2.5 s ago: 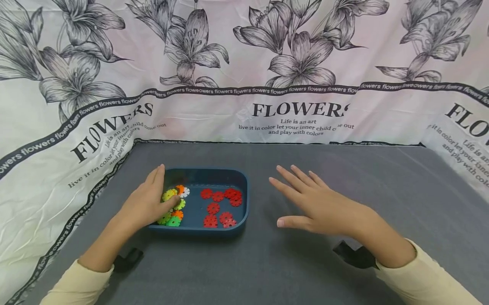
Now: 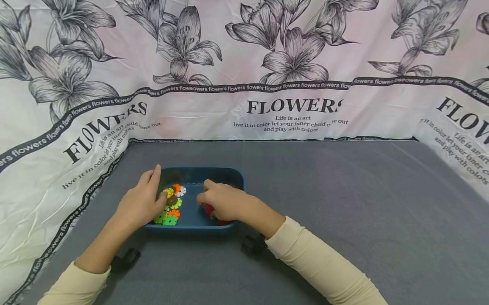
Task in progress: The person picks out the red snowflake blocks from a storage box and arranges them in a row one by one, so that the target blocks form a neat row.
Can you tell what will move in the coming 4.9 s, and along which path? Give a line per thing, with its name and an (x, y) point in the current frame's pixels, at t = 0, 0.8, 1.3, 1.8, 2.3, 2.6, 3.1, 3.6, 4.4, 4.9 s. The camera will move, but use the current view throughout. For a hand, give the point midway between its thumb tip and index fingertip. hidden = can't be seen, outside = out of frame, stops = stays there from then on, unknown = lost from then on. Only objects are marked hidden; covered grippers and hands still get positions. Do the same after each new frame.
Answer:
red snowflake block: hidden (216, 203) (225, 193) (241, 177) (255, 176) (258, 180) stops
right hand: (209, 211) (214, 205) (227, 188) (245, 173) (260, 172) (263, 175) (260, 176) (258, 182) (223, 179) (214, 218)

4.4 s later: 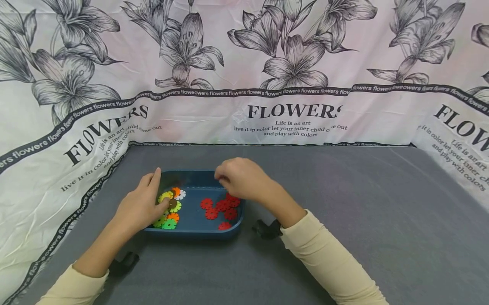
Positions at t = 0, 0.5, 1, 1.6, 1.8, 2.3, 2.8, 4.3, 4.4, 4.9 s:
red snowflake block: hidden hidden hidden hidden (219, 197) (219, 195) (222, 193) (264, 181) (266, 183) (265, 184)
right hand: (223, 182) (213, 221) (223, 217) (225, 202) (221, 198) (219, 194) (221, 189) (270, 177) (271, 178) (271, 184)

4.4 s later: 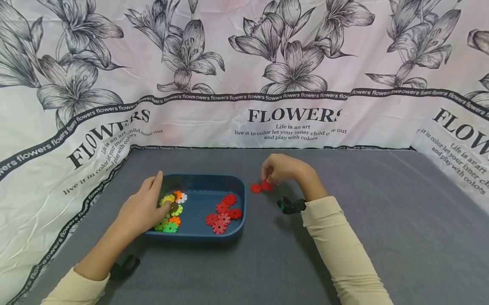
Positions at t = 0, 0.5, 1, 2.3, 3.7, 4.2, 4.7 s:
red snowflake block: hidden hidden hidden hidden (219, 210) (228, 201) (236, 186)
right hand: (272, 181) (271, 187) (270, 188) (210, 210) (224, 210) (228, 197) (237, 182)

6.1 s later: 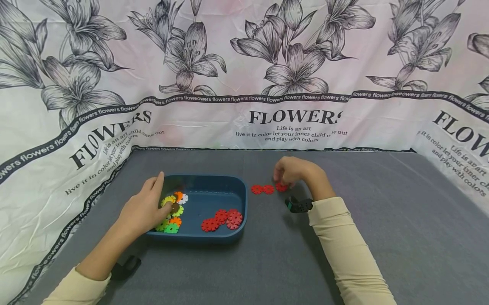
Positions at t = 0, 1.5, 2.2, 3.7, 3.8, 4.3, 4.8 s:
right hand: (286, 183) (279, 186) (209, 229) (221, 212) (220, 206) (224, 207) (224, 208)

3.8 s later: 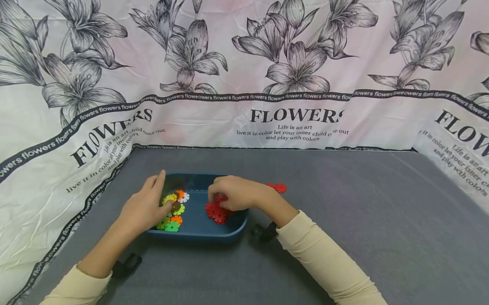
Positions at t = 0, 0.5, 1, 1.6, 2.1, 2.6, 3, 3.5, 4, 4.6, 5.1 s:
red snowflake block: hidden hidden hidden hidden (216, 211) (221, 205) (227, 193) (257, 182) (289, 182) (294, 187) (292, 186)
right hand: (221, 204) (225, 206) (225, 206) (227, 212) (224, 213) (224, 201) (230, 191) (261, 180) (293, 179) (295, 183) (295, 188)

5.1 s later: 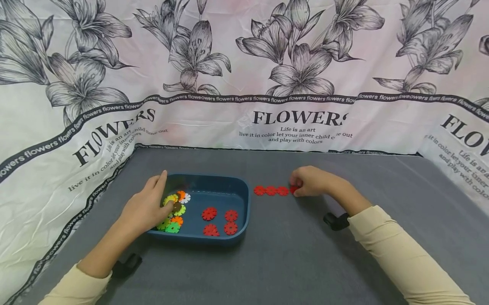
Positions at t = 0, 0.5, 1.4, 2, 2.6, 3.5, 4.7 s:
right hand: (298, 191) (298, 192) (291, 188) (227, 216) (221, 232) (222, 211) (221, 202)

